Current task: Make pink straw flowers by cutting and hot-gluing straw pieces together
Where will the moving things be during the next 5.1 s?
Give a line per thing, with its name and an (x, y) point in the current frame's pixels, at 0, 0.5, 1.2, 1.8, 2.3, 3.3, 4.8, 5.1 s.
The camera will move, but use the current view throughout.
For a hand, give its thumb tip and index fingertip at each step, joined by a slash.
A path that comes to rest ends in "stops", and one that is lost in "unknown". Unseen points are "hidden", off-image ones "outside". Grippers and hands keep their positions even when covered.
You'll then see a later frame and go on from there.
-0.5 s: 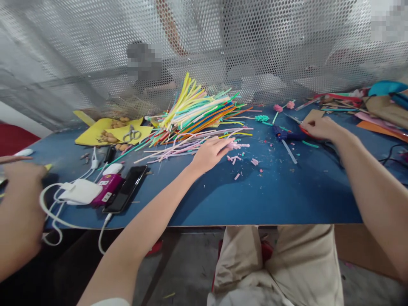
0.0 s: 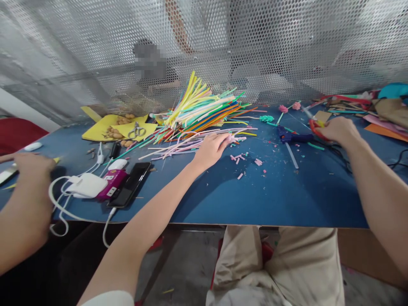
pink straw flower: (232, 139) (225, 131) (231, 131) (230, 129) (228, 129) (230, 131) (230, 129) (238, 134)
red and yellow handled scissors: (316, 125) (299, 129) (264, 139) (261, 139) (259, 139) (259, 139) (283, 121) (323, 100)
left hand: (230, 142)/(232, 136) (223, 135)/(222, 129) (226, 136)/(225, 131) (228, 136)/(225, 135) (227, 136)/(225, 134) (229, 138)/(229, 137) (226, 137)/(225, 132) (229, 140)/(232, 134)

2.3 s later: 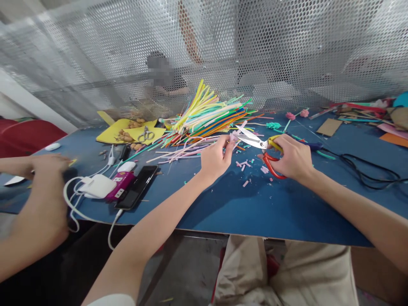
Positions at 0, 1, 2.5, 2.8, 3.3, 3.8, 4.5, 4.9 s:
pink straw flower: (235, 136) (237, 137) (237, 135) (245, 141) (248, 147) (251, 150) (253, 154) (254, 155)
red and yellow handled scissors: (266, 147) (266, 146) (292, 129) (333, 108) (324, 128) (350, 138) stops
left hand: (233, 142)/(232, 140) (236, 145)/(236, 143) (233, 143)/(232, 138) (236, 147)/(239, 140) (239, 149)/(245, 143) (241, 152)/(247, 149) (245, 158)/(248, 153) (244, 159)/(252, 153)
right hand: (262, 155)/(270, 148) (264, 153)/(269, 145) (280, 139)/(285, 140) (321, 120)/(330, 115) (326, 124)/(326, 120) (268, 150)/(266, 155) (257, 159)/(260, 151) (263, 157)/(262, 156)

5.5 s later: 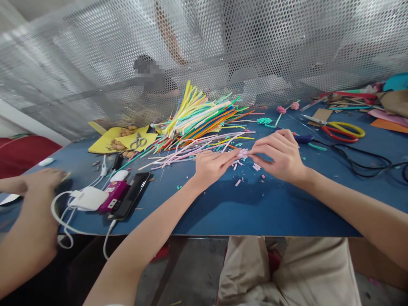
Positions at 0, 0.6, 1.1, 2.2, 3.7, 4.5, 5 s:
left hand: (235, 159)/(240, 152) (236, 157)/(240, 150) (235, 159)/(241, 151) (236, 156)/(239, 149) (245, 163)/(249, 153) (236, 155)/(238, 146) (240, 155)/(241, 145)
right hand: (252, 156)/(251, 153) (254, 151)/(255, 152) (254, 151)/(254, 152) (254, 153)/(253, 148) (261, 162)/(269, 170) (258, 163)/(257, 164) (252, 152)/(254, 162)

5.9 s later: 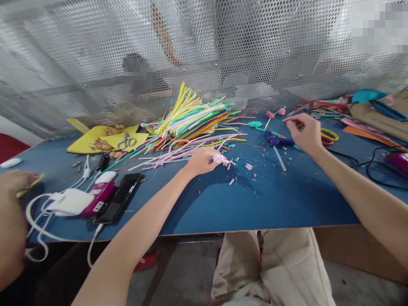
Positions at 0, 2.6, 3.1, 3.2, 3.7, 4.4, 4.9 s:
pink straw flower: (220, 159) (226, 151) (227, 157) (226, 158) (234, 159) (238, 161) (231, 159)
dark blue hot glue gun: (277, 141) (277, 141) (275, 139) (275, 133) (271, 136) (261, 142) (273, 134)
short pink straw piece: hidden hidden hidden hidden hidden (251, 164) (251, 148)
left hand: (222, 160)/(223, 162) (222, 152)/(223, 151) (223, 151)/(223, 152) (223, 152)/(224, 153) (230, 156)/(230, 156) (236, 164)/(236, 157) (232, 163)/(231, 157)
right hand: (289, 122)/(284, 123) (311, 128)/(312, 122) (277, 144)/(276, 136) (278, 140)/(276, 132) (257, 153)/(268, 149) (244, 156)/(249, 156) (254, 149)/(263, 147)

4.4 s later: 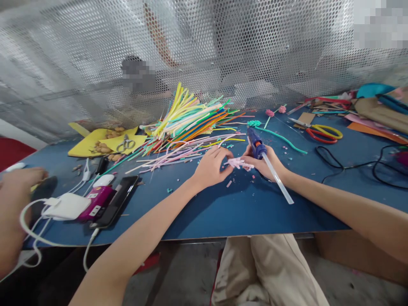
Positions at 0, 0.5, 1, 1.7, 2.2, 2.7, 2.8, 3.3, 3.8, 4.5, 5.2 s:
pink straw flower: (235, 162) (228, 161) (228, 155) (228, 154) (229, 153) (229, 151) (229, 151) (230, 153) (231, 153) (231, 153) (228, 150)
dark blue hot glue gun: (256, 144) (268, 135) (266, 135) (265, 156) (261, 161) (265, 158) (264, 158) (262, 158) (261, 158) (260, 158) (270, 134)
short pink straw piece: (249, 166) (249, 149) (249, 149) hidden hidden hidden hidden hidden hidden hidden (256, 157)
left hand: (234, 166)/(233, 159) (229, 165)/(229, 159) (225, 158)/(224, 157) (226, 158)/(225, 155) (227, 159)/(226, 155) (225, 157)/(225, 152) (226, 158)/(225, 153) (226, 158)/(226, 154) (227, 159)/(227, 155) (227, 159)/(226, 155) (224, 156)/(223, 152)
right hand: (241, 158)/(247, 158) (251, 150)/(261, 148) (254, 149)/(260, 147) (260, 167)/(262, 159) (254, 171)/(263, 163) (258, 167)/(265, 160) (257, 167)/(265, 159) (255, 167)/(267, 160) (255, 168)/(270, 161) (254, 167)/(271, 160) (263, 141)/(272, 138)

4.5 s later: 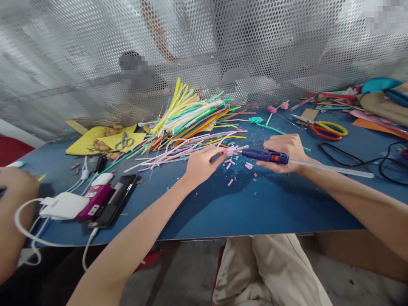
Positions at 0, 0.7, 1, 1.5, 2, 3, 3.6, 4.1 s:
pink straw flower: (232, 150) (230, 148) (231, 150) (232, 150) (234, 153) (237, 157) stops
dark blue hot glue gun: (265, 156) (274, 130) (279, 133) (289, 134) stops
short pink straw piece: hidden (257, 154) (257, 154) (255, 157) (253, 143) (245, 156) stops
right hand: (256, 165)/(274, 158) (265, 138)/(275, 135) (283, 134)/(278, 125) (255, 156)/(259, 157) (263, 145)/(254, 145) (250, 155)/(248, 144) (247, 158)/(246, 143) (246, 157)/(248, 144)

